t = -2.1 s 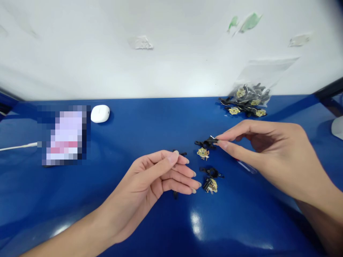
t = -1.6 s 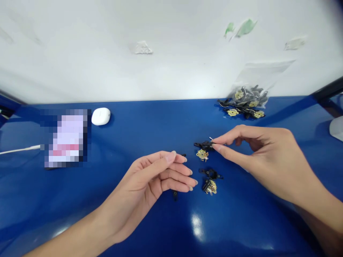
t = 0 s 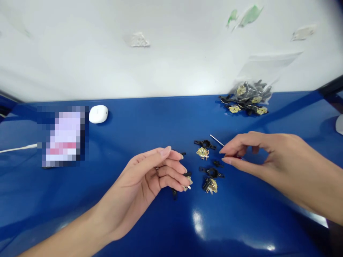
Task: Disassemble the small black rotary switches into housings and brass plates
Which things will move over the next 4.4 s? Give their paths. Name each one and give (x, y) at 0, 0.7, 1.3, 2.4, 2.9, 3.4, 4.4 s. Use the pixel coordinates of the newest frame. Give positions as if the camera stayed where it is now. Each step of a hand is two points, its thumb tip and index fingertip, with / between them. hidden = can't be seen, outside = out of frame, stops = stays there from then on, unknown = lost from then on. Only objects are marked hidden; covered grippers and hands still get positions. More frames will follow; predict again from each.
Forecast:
small black plastic rotor: (217, 163) (216, 165) (214, 153) stops
right hand: (222, 159)/(222, 157) (218, 165)/(218, 167) (216, 153)/(222, 159) (215, 154)/(214, 153) (219, 154)/(215, 153) (212, 159)/(212, 154) (217, 155)/(214, 152)

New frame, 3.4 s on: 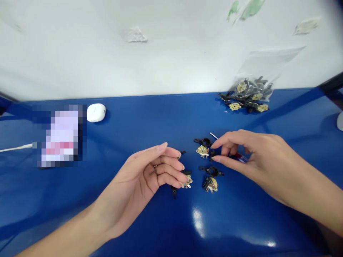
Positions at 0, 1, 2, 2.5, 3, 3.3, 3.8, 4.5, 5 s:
tiny metal screw: (155, 166) (155, 166) (156, 166) (156, 166) (155, 166) (155, 166) (156, 166) (157, 166) (170, 181)
left hand: (166, 145)/(182, 158) (165, 145)/(182, 157) (164, 146)/(181, 157) (164, 146)/(181, 158) (164, 146)/(181, 158) (164, 146)/(181, 157) (165, 147)/(181, 158) (160, 143)/(186, 155) (159, 140)/(203, 154)
right hand: (212, 157)/(212, 152) (217, 153)/(215, 151) (216, 153)/(215, 152) (217, 153)/(215, 154) (217, 151)/(214, 151) (217, 151)/(214, 154) (218, 150)/(215, 154) (221, 147)/(219, 148) (185, 179)/(177, 187)

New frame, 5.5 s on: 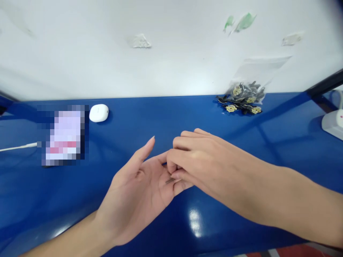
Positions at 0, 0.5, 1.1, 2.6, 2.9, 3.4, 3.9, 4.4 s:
tiny metal screw: (194, 152) (209, 136) (205, 151) hidden hidden hidden hidden hidden
tiny metal screw: (160, 168) (160, 169) (160, 168) (161, 168) (168, 174) (206, 143) (203, 153) (203, 154)
left hand: (160, 136)/(185, 160) (152, 132)/(186, 137) (150, 132)/(185, 139) (152, 133)/(187, 141) (153, 133)/(195, 145) (152, 132)/(195, 142) (146, 129)/(179, 137) (150, 129)/(180, 139)
right hand: (193, 171)/(185, 182) (212, 138)/(215, 140) (211, 150)/(208, 153) (215, 147)/(212, 145) (192, 173)/(184, 181) (210, 144)/(210, 149) (208, 153)/(205, 157) (209, 150)/(208, 153)

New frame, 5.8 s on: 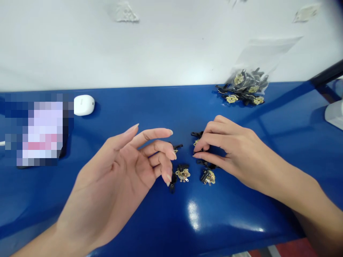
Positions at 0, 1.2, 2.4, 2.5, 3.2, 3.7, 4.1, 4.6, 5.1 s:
black rotary switch with brass plate: (175, 150) (175, 150) (168, 147) (167, 146) (161, 148) (162, 152) stops
screwdriver with clear purple and red handle: (231, 145) (231, 145) (231, 145) (232, 144) (228, 126) (211, 144) (208, 144) (208, 143) (207, 141)
left hand: (143, 127)/(170, 136) (142, 126)/(169, 135) (172, 148)/(175, 144) (170, 147)/(174, 142) (165, 153)/(172, 144) (166, 155)/(171, 148) (165, 157)/(173, 146) (165, 161)/(171, 147) (168, 160)/(169, 154)
right hand: (197, 153)/(197, 155) (209, 140)/(208, 144) (222, 138)/(231, 137) (224, 143)/(232, 140) (222, 121)/(223, 137) (202, 147)/(203, 153) (199, 147)/(200, 154) (205, 136)/(201, 136) (207, 137)/(207, 130)

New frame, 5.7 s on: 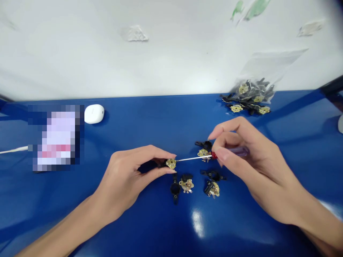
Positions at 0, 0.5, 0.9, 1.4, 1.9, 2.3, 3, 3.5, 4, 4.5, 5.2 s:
screwdriver with clear purple and red handle: (213, 156) (213, 156) (215, 157) (213, 157) (215, 156) (216, 157) (221, 158) (213, 162) (214, 163) (212, 163) (210, 161)
right hand: (214, 151)/(211, 145) (215, 151)/(210, 147) (214, 148)/(208, 149) (213, 146)/(210, 150) (212, 149)/(211, 150) (214, 148)/(210, 150) (216, 152)/(218, 148) (211, 164)/(211, 151) (210, 151)/(206, 148) (212, 154)/(210, 152) (208, 159)/(207, 148)

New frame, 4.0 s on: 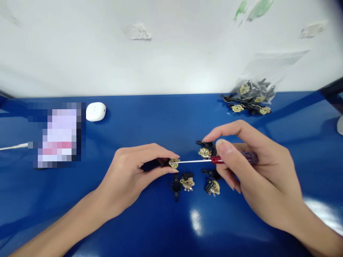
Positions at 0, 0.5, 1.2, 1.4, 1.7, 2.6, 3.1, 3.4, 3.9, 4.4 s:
black rotary switch with brass plate: (173, 163) (173, 163) (172, 160) (173, 161) (172, 161) (172, 160) (172, 159) (171, 157) (166, 148) (165, 148)
screwdriver with clear purple and red handle: (217, 160) (215, 159) (213, 158) (214, 158) (214, 157) (215, 157) (224, 156) (225, 157) (223, 156) (211, 166)
left hand: (177, 169)/(179, 163) (177, 168)/(179, 164) (176, 166)/(181, 159) (178, 166)/(181, 159) (179, 167)/(181, 159) (179, 166)/(181, 159) (179, 166)/(181, 160) (179, 164)/(179, 156) (172, 154)/(173, 142) (171, 156)/(170, 141)
right hand: (212, 148)/(208, 145) (214, 150)/(212, 149) (210, 156)/(209, 145) (210, 157)/(210, 146) (210, 155)/(208, 148) (212, 151)/(207, 149) (221, 149)/(219, 142) (221, 146)/(218, 145) (222, 144)/(218, 146) (210, 162)/(206, 156)

